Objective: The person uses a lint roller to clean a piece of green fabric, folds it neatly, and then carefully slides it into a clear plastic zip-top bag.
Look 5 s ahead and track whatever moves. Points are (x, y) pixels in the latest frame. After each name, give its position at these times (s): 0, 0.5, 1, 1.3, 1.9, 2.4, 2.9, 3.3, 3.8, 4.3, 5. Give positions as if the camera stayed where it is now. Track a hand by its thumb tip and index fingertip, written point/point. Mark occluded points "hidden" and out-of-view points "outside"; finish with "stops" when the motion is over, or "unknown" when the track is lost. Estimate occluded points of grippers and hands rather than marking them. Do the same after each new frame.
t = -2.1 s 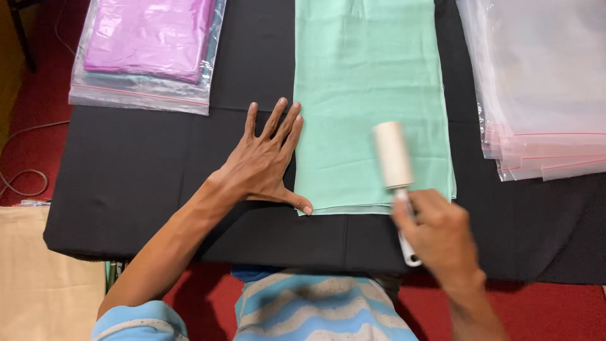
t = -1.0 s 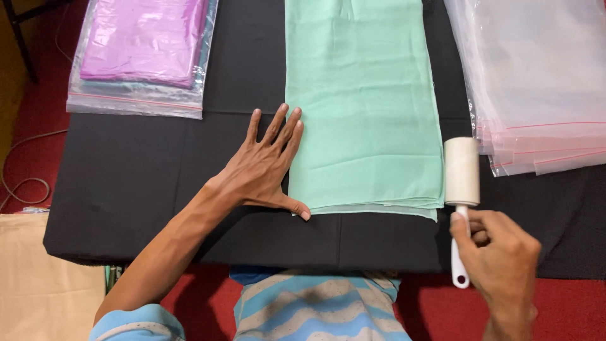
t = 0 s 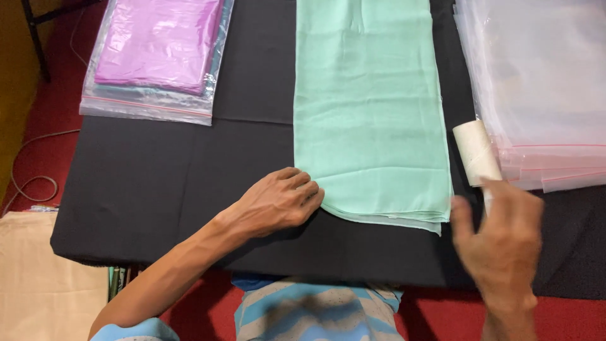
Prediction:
mint green fabric: (369, 109) (369, 85) (371, 73) stops
white lint roller: (482, 174) (482, 174) (482, 174) (482, 174) (482, 174) (467, 152) (359, 152) (469, 120) (351, 142) (448, 114) (438, 144)
left hand: (315, 185)/(306, 197) (308, 156)/(319, 139) (310, 115)/(307, 85) (308, 113)/(307, 80) (307, 126)/(308, 114) (309, 150)/(309, 118) (308, 145)/(309, 110) (304, 143)/(306, 107) (304, 143)/(304, 107) (310, 143)/(302, 98) (325, 165)/(323, 113)
right hand: (457, 198)/(484, 179) (437, 192)/(425, 154) (436, 101)/(434, 75) (425, 92)/(438, 60) (507, 173)/(530, 187) (456, 186)/(470, 174) (361, 183)/(365, 168) (461, 145)/(468, 144) (353, 170)/(359, 159) (439, 140)/(451, 137) (431, 175)/(439, 169)

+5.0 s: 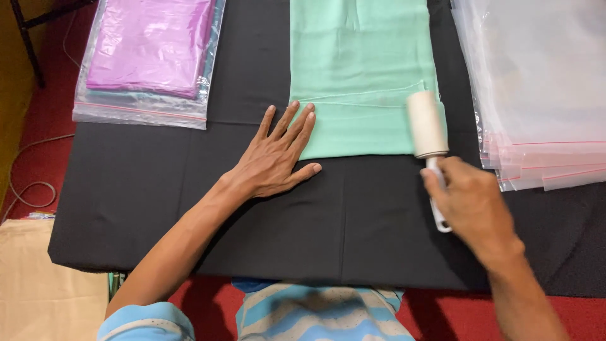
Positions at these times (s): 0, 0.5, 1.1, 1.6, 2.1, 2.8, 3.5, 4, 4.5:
mint green fabric: (363, 76) (363, 72) (355, 93) (349, 114) stops
white lint roller: (430, 146) (430, 114) (425, 153) (361, 154) (358, 70) (381, 136) outside (342, 46) (418, 38)
left hand: (319, 166)/(316, 114) (306, 138)/(306, 144) (289, 159)/(282, 167) (340, 233)/(353, 210) (346, 225)/(368, 198) (344, 229)/(370, 197) (343, 229)/(370, 196) (308, 58)/(312, 32) (303, 51)/(302, 21)
right hand: (427, 175)/(434, 168) (428, 155)/(419, 141) (432, 189)/(428, 175) (391, 170)/(384, 152) (379, 79)/(376, 69) (410, 141)/(392, 130) (410, 25)/(408, 21) (349, 67)/(353, 65) (414, 59)/(421, 69)

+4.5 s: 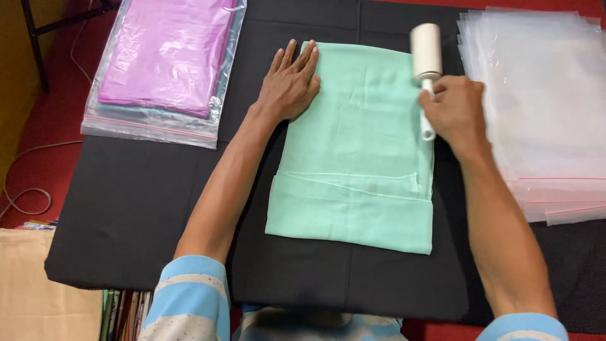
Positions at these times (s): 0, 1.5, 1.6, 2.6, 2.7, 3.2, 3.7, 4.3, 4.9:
white lint roller: (427, 71) (357, 123) (405, 119) (439, 144) (456, 145) (369, 175) (445, 134) (347, 99) (381, 122)
left hand: (316, 77)/(316, 48) (305, 105)/(308, 74) (305, 104)/(308, 73) (304, 119)/(308, 89) (304, 119)/(308, 89) (301, 126)/(306, 96) (321, 167)/(343, 145) (343, 230)/(368, 213) (342, 232)/(369, 212)
right hand: (423, 91)/(429, 101) (362, 149)/(371, 151) (406, 145)/(413, 152) (434, 170)/(444, 173) (451, 167)/(458, 172) (370, 206)/(379, 200) (456, 159)/(457, 151) (369, 106)/(367, 98) (405, 133)/(401, 123)

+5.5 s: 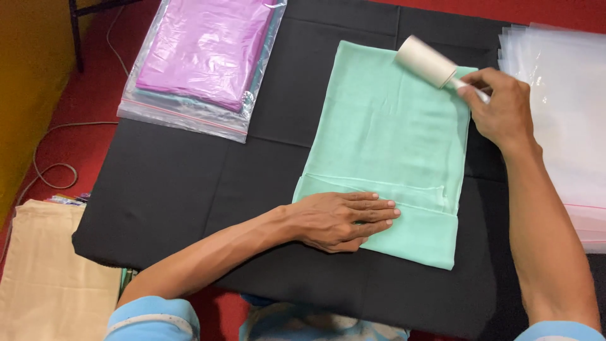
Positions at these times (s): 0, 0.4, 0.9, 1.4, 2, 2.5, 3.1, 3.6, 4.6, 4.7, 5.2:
mint green fabric: (389, 150) (389, 150) (391, 150) (390, 200) (389, 145) stops
white lint roller: (444, 74) (489, 172) (455, 239) (508, 274) (496, 75) (500, 71) (493, 163) (501, 130) (519, 79) (502, 94) (498, 124)
left hand: (365, 240)/(395, 223) (320, 247)/(321, 223) (323, 216)/(316, 215) (302, 298)/(298, 291) (330, 86)/(337, 83) (341, 79)/(333, 65) (317, 171)/(316, 150) (327, 135)/(330, 124) (344, 109)/(334, 76) (360, 124)/(359, 86) (358, 143)/(350, 106)
right hand: (462, 89)/(462, 82) (466, 209)/(478, 207) (436, 264)/(447, 233) (470, 310)/(462, 297) (464, 117)/(483, 113) (468, 108)/(484, 105) (459, 197)/(482, 199) (475, 161)/(492, 162) (478, 93)/(477, 97) (462, 102)/(454, 105) (462, 133)/(457, 136)

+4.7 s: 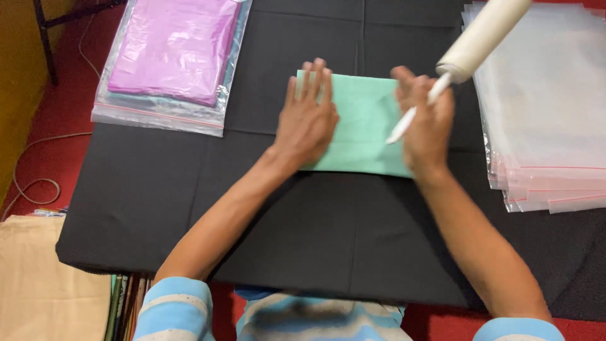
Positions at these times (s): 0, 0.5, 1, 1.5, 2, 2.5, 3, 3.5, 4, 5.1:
white lint roller: (459, 64) (461, 95) (401, 115) (370, 131) (443, 101) (372, 111) (407, 109) (421, 133) (361, 157) (400, 178)
left hand: (333, 110)/(328, 72) (332, 128)/(322, 93) (312, 118)/(312, 86) (311, 121)/(308, 89) (310, 113)/(309, 77) (315, 112)/(315, 80) (315, 113)/(315, 79) (313, 118)/(310, 85) (317, 125)/(315, 89) (327, 145)/(312, 102)
right hand: (422, 76)/(417, 81) (428, 107)/(425, 112) (405, 146)/(400, 146) (378, 164)/(386, 150) (441, 131)/(453, 126) (374, 141)/(385, 132) (409, 144)/(419, 134) (422, 165)/(434, 159) (369, 195)/(374, 180) (399, 211)/(410, 204)

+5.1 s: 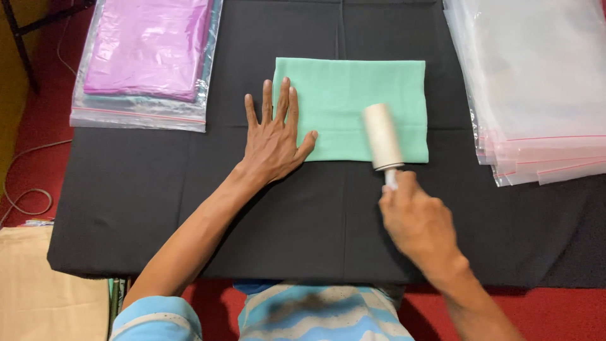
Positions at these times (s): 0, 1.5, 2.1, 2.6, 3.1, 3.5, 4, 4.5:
white lint roller: (387, 158) (315, 97) (433, 74) (340, 129) (409, 120) (357, 153) (470, 162) (473, 155)
left hand: (313, 131)/(294, 88) (281, 90)/(287, 63) (277, 86)/(284, 67) (293, 99)/(295, 68) (298, 98)/(295, 63) (298, 102)/(293, 67) (302, 79)/(288, 45) (307, 83)/(304, 54)
right hand: (388, 192)/(399, 184) (334, 123)/(337, 118) (437, 95)/(440, 103) (347, 156)/(358, 155) (407, 151)/(415, 152) (361, 180)/(371, 178) (466, 187)/(471, 190) (438, 123)/(446, 101)

